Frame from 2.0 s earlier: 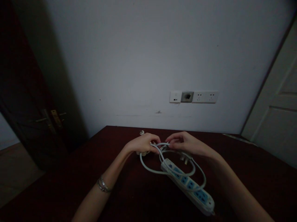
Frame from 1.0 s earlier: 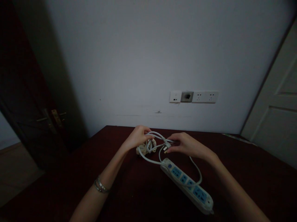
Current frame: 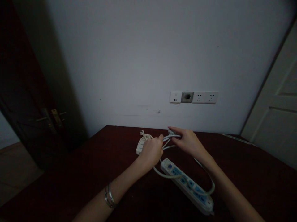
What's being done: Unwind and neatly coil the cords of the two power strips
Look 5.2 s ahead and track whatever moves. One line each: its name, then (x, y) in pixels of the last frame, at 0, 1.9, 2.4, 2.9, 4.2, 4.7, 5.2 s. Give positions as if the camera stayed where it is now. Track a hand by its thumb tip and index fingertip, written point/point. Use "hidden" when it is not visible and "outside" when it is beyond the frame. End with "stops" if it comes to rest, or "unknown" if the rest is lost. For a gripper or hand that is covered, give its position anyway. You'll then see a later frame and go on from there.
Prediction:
white power strip with blue sockets and grey cord: (186, 183) (187, 189) (187, 187) (182, 187) (185, 186) stops
left hand: (160, 144)/(162, 138) (172, 148)/(169, 155) (177, 155)/(172, 161) (169, 147)/(167, 156) (162, 131)/(162, 137) (150, 131)/(149, 135) (147, 134)/(150, 130)

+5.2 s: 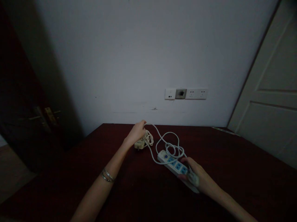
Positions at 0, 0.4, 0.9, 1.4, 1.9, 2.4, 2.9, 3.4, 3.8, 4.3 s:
white power strip with blue sockets and grey cord: (179, 170) (176, 167) (175, 166) (172, 165) (178, 169) (180, 173) (178, 170) (174, 167) (174, 147) (171, 121)
left hand: (144, 129)/(147, 124) (151, 136)/(154, 132) (156, 138)/(155, 136) (165, 162)/(165, 160) (167, 132)/(161, 116) (160, 132)/(159, 133) (126, 126)/(127, 129) (136, 132)/(136, 135) (152, 137)/(152, 137) (156, 146)/(163, 135)
right hand: (180, 175)/(181, 164) (181, 178)/(179, 163) (182, 176)/(179, 162) (179, 172)/(178, 165) (179, 119)/(177, 124) (156, 115)/(156, 127) (169, 152)/(168, 153) (180, 178)/(181, 166) (180, 158)/(181, 151) (174, 131)/(178, 122)

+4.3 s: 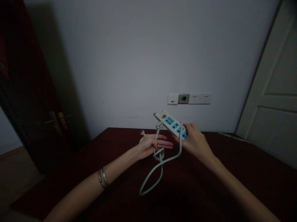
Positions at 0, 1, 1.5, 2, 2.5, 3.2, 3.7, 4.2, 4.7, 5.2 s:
white power strip with blue sockets and grey cord: (173, 126) (183, 121) (206, 128) (198, 182) (188, 140) (191, 150) (174, 131) (182, 129) (182, 130) (179, 142)
left hand: (158, 150)/(165, 139) (165, 147)/(165, 148) (134, 144)/(132, 151) (128, 120)/(126, 122) (143, 104)/(144, 110) (141, 126)/(138, 130) (162, 142)/(164, 145) (157, 139)/(156, 143) (152, 131)/(152, 133) (149, 131)/(150, 133)
right hand: (176, 135)/(180, 127) (182, 127)/(192, 121) (211, 132)/(213, 131) (222, 178)/(197, 168) (189, 141)/(194, 139) (206, 155)/(193, 149) (177, 137)/(180, 133) (189, 132)/(180, 132) (188, 136)/(182, 135) (186, 148)/(179, 139)

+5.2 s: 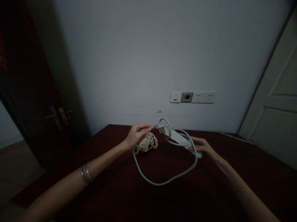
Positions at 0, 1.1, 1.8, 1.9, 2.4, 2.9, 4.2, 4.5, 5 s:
white power strip with blue sockets and grey cord: (183, 141) (172, 139) (171, 141) (171, 143) (173, 139) (167, 145) (169, 155) (169, 157) (171, 157)
left hand: (152, 129)/(153, 131) (155, 128)/(153, 131) (154, 133)/(154, 134) (155, 130)/(155, 130) (141, 110)/(141, 107) (157, 109)/(157, 108) (162, 134)/(163, 132) stops
right hand: (189, 147)/(182, 137) (179, 149)/(178, 137) (179, 150)/(176, 137) (178, 152)/(174, 138) (181, 149)/(177, 136) (178, 155)/(170, 142) (176, 164)/(171, 151) (180, 169)/(172, 152) (156, 139)/(154, 138)

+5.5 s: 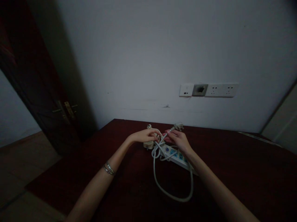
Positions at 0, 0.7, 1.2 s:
left hand: (157, 140)/(162, 137) (157, 147)/(156, 148) (165, 152)/(163, 158)
right hand: (166, 131)/(166, 132) (199, 117)/(198, 119) (204, 115)/(204, 118)

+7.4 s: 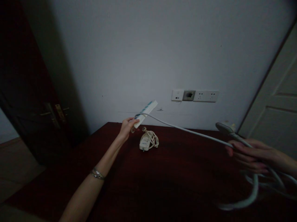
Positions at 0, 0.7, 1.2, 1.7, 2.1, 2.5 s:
white power strip with blue sockets and grey cord: (146, 113) (190, 177) (160, 122) (146, 99) (157, 112) (161, 121)
left hand: (139, 120)/(137, 120) (158, 179)/(165, 154) (155, 134)/(146, 126) (133, 116)/(144, 117) (146, 119)/(147, 123) (154, 125)/(151, 127)
right hand: (233, 144)/(231, 155) (190, 131)/(198, 134) (190, 136)/(196, 145) (188, 144)/(190, 156) (186, 141)/(180, 144) (176, 162)/(172, 174)

